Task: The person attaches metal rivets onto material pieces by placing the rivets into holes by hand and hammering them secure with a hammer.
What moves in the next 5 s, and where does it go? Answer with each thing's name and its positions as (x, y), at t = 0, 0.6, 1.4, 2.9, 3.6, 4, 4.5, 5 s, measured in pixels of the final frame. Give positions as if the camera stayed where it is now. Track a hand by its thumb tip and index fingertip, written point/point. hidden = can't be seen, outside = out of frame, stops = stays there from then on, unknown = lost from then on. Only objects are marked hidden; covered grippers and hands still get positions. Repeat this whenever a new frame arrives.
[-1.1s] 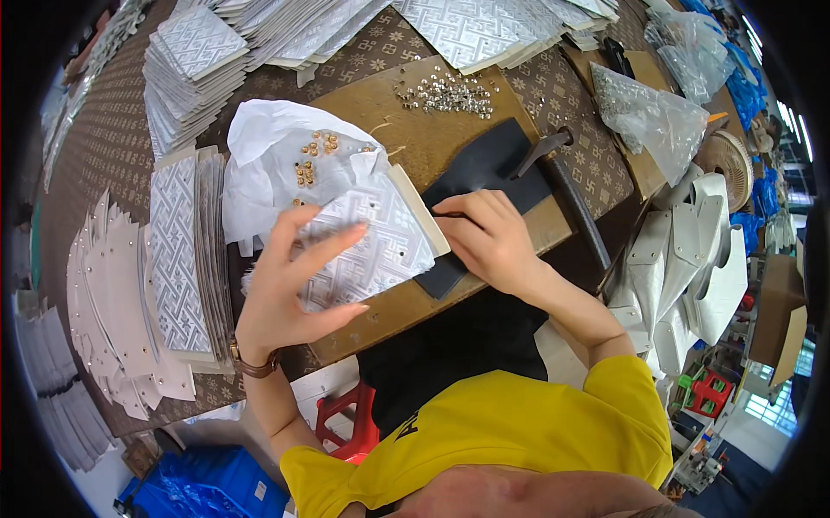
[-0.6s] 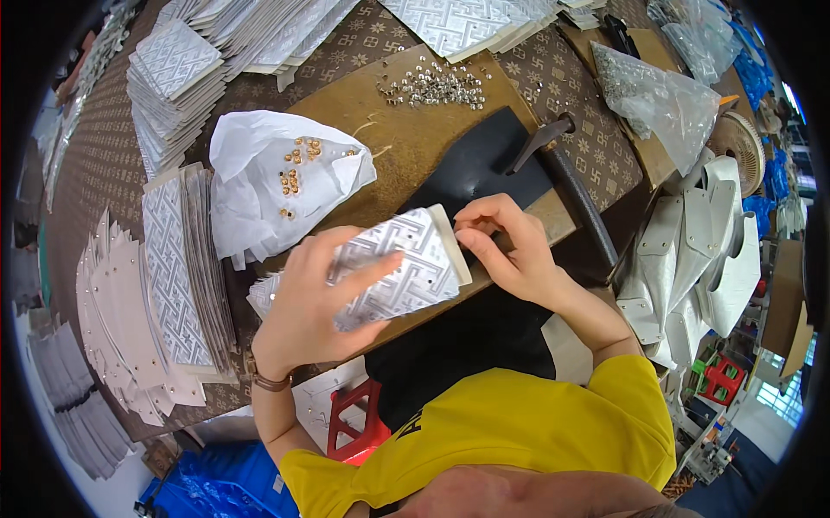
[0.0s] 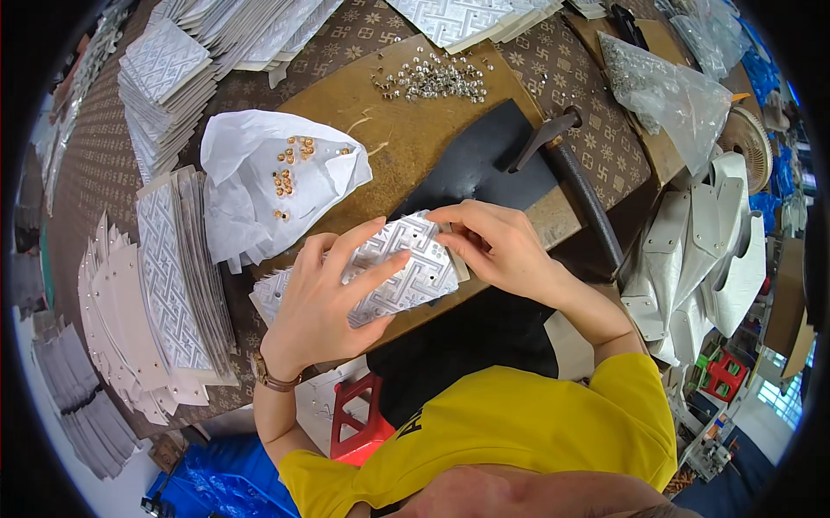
silver patterned rectangular panel: (363, 275) (361, 277) (359, 269) (359, 271) (360, 249) (226, 236) (239, 224) (234, 222)
hammer with dark handle: (572, 174) (572, 174) (572, 174) (581, 169) (591, 145) (605, 165) stops
small silver rivet cap: hidden hidden (444, 94) (423, 230) hidden hidden hidden hidden
left hand: (376, 316)/(408, 262) (379, 316)/(406, 261) (382, 304)/(411, 255) (384, 301)/(410, 256) (350, 308)/(346, 239) (177, 245)/(219, 192) (245, 109)/(315, 72) (281, 96)/(350, 65)
right hand: (443, 241)/(436, 220) (441, 239)/(430, 216) (450, 91)/(456, 89) (579, 184)/(586, 170) (600, 152)/(605, 143) (377, 222)/(373, 202) (428, 267)/(439, 357) (481, 436)/outside

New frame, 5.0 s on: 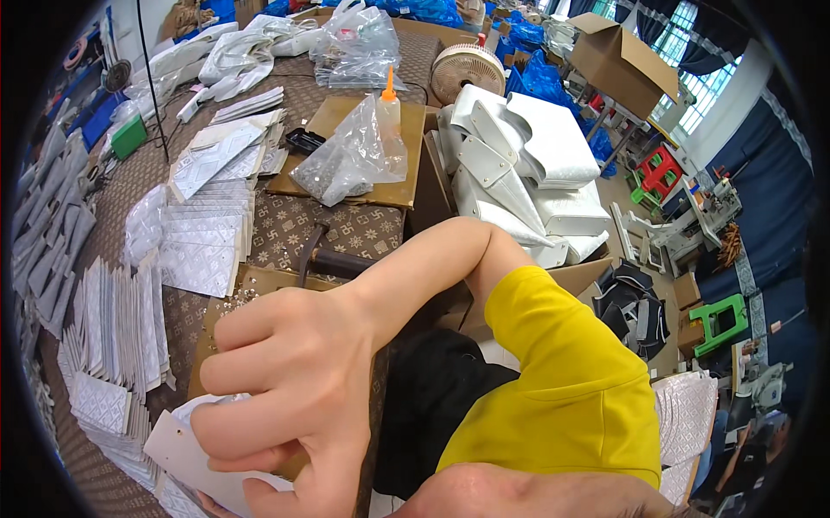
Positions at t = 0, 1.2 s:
left hand: (180, 392)/(194, 349) (193, 478)/(188, 441)

